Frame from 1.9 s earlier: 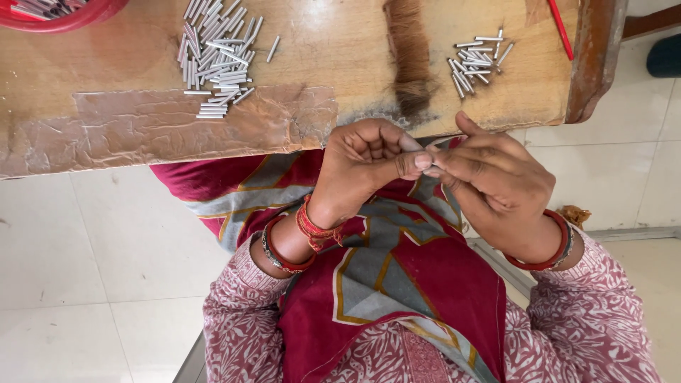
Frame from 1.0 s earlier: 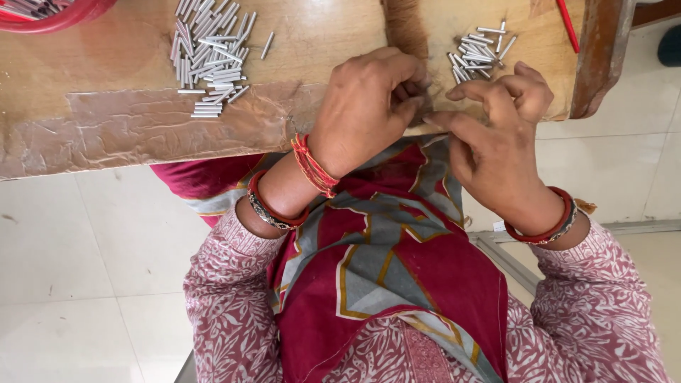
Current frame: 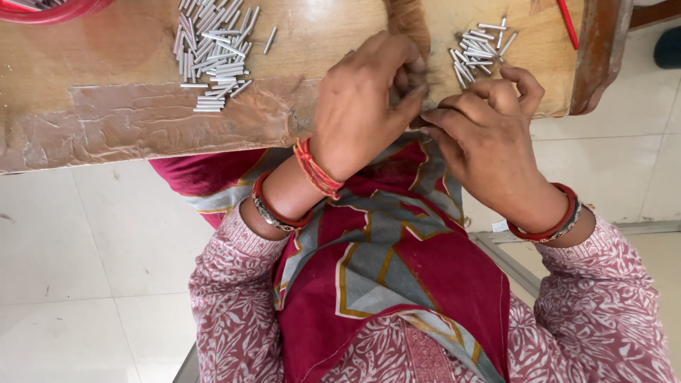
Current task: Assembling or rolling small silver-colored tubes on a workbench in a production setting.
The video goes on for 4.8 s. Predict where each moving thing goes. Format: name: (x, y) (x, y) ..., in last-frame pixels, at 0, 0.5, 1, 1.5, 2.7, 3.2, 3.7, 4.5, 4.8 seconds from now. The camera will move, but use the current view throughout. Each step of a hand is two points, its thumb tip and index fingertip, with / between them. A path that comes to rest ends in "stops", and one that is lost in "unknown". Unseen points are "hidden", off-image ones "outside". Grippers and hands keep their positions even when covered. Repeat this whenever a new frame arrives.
small silver tube: hidden hidden hidden hidden (439, 163) (431, 145) (437, 153) stops
left hand: (417, 91)/(412, 67) (401, 133)/(394, 117) (418, 144)/(416, 138) (413, 142)/(412, 141) (423, 150)/(425, 146) (417, 133)/(411, 125) (418, 147)/(413, 136) (422, 151)/(417, 131) (416, 153)/(415, 146)
right hand: (437, 132)/(436, 123) (428, 141)/(432, 134) (429, 159)/(435, 131) (454, 148)/(442, 137) (447, 165)/(450, 156) (444, 144)/(441, 132) (433, 163)/(442, 125) (446, 159)/(445, 141) (448, 156)/(447, 140)

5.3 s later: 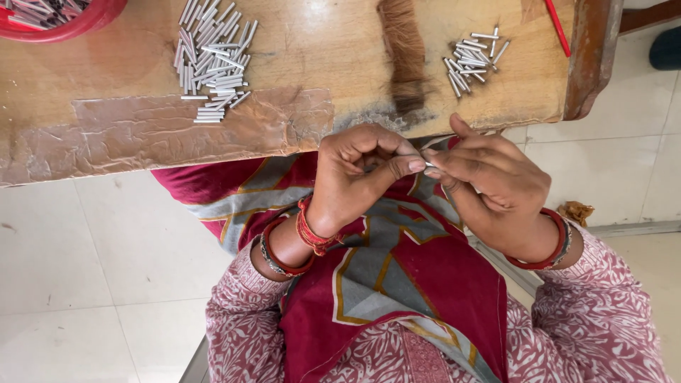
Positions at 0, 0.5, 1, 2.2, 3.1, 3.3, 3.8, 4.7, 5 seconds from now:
small silver tube: (429, 164) (424, 163) hidden (514, 16) stops
strip of brown brush hair: (403, 53) (403, 53) (403, 53) (417, 61) (410, 67) (412, 68) (405, 54) stops
left hand: (415, 163)/(410, 157) (410, 157)/(409, 152) (340, 93)/(353, 44) (393, 117)/(389, 42) (419, 107)/(409, 1) (407, 98)/outside (416, 120)/(419, 3) (412, 108)/(433, 8) (394, 104)/(388, 53)
right hand: (441, 166)/(432, 152) (435, 165)/(427, 154) (456, 93)/(457, 72) (437, 83)/(424, 63) (456, 144)/(428, 142) (462, 134)/(431, 132) (428, 146)/(428, 138) (426, 143)/(432, 137) (427, 147)/(423, 134)

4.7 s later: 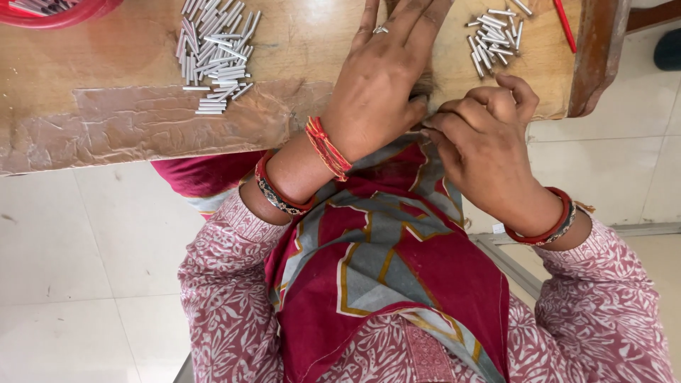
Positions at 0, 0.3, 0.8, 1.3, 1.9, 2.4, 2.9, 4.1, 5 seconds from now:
small silver tube: hidden hidden hidden hidden hidden (421, 154) (445, 165) (438, 157) (451, 105)
left hand: (418, 98)/outside (401, 92)/(397, 38) (413, 149)/(411, 142) (426, 157)/(425, 159) (236, 92)/(225, 84) (415, 149)/(420, 132) (429, 152)/(426, 149) (418, 153)/(412, 142) (421, 115)/(419, 98)
right hand: (432, 134)/(438, 128) (432, 138)/(429, 125) (435, 157)/(435, 149) (448, 161)/(437, 144) (448, 147)/(445, 138) (450, 153)/(451, 148) (447, 168)/(453, 158) (445, 162)/(438, 143) (466, 113)/(462, 100)

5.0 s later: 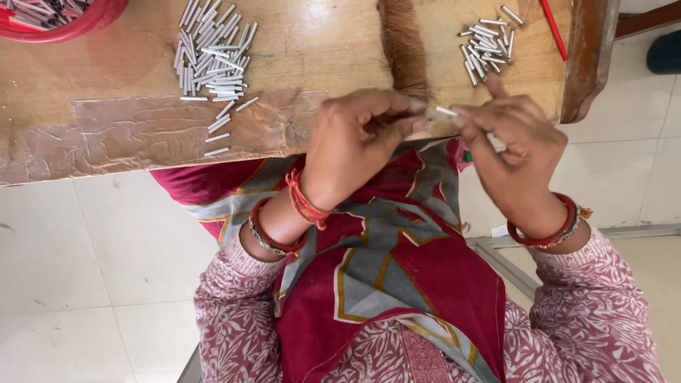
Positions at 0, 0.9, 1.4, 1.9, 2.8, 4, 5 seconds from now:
small silver tube: (447, 112) (455, 63) stops
small silver tube: (216, 152) (216, 152) (216, 152) (216, 152) (216, 152) (376, 149) (436, 169)
left hand: (418, 122)/(416, 106) (415, 117)/(412, 98) (420, 118)/(419, 88) (416, 105)/(402, 91) (417, 157)/(409, 154) (375, 159)/(385, 132) (417, 158)/(415, 149)
right hand: (461, 119)/(457, 107) (433, 137)/(434, 137) (437, 140)/(438, 134) (436, 138)/(428, 125) (430, 170)/(434, 142) (445, 160)/(439, 153) (439, 170)/(442, 158)

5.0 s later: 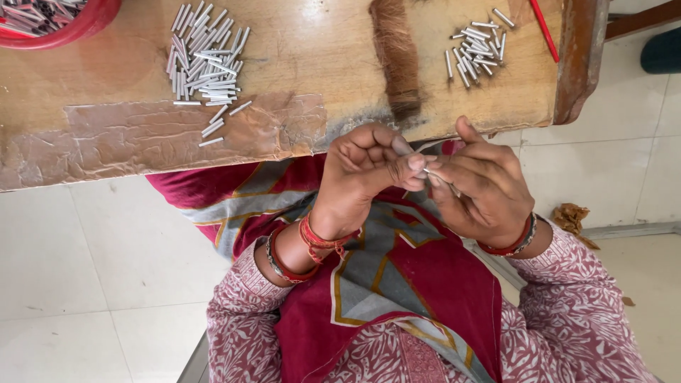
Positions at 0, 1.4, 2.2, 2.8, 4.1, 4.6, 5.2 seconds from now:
left hand: (410, 161)/(408, 152) (417, 171)/(412, 167) (404, 120)/(407, 112) (406, 121)/(405, 108) (404, 160)/(400, 153) (413, 168)/(412, 164) (215, 147)/(207, 143)
right hand: (432, 172)/(435, 160) (439, 179)/(434, 162) (449, 140)/(425, 139) (434, 145)/(427, 144) (424, 165)/(423, 156) (433, 170)/(424, 155) (435, 159)/(427, 151)

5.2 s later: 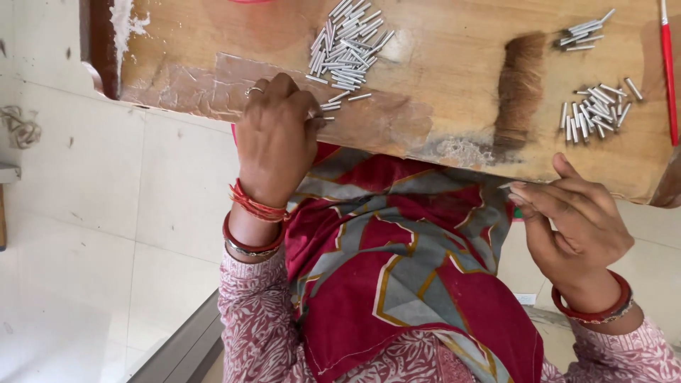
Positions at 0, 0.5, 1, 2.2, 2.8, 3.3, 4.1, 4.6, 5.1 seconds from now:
small silver tube: hidden (524, 186) (536, 203) (535, 196) (524, 208) (564, 118) stops
left hand: (317, 118)/(313, 112) (503, 184)/(507, 174) (506, 189)/(505, 185) (501, 192)/(496, 180) (493, 197)/(485, 192) (499, 140)/(509, 129) (498, 146)/(507, 129) (502, 138)/(519, 117) (484, 139)/(472, 125)
right hand: (521, 191)/(519, 181) (531, 197)/(534, 192) (518, 208)/(528, 201) (519, 205)/(528, 185) (516, 208)/(516, 193) (541, 181)/(518, 171) (514, 176)/(510, 173) (508, 181)/(510, 178) (505, 182)/(503, 167)

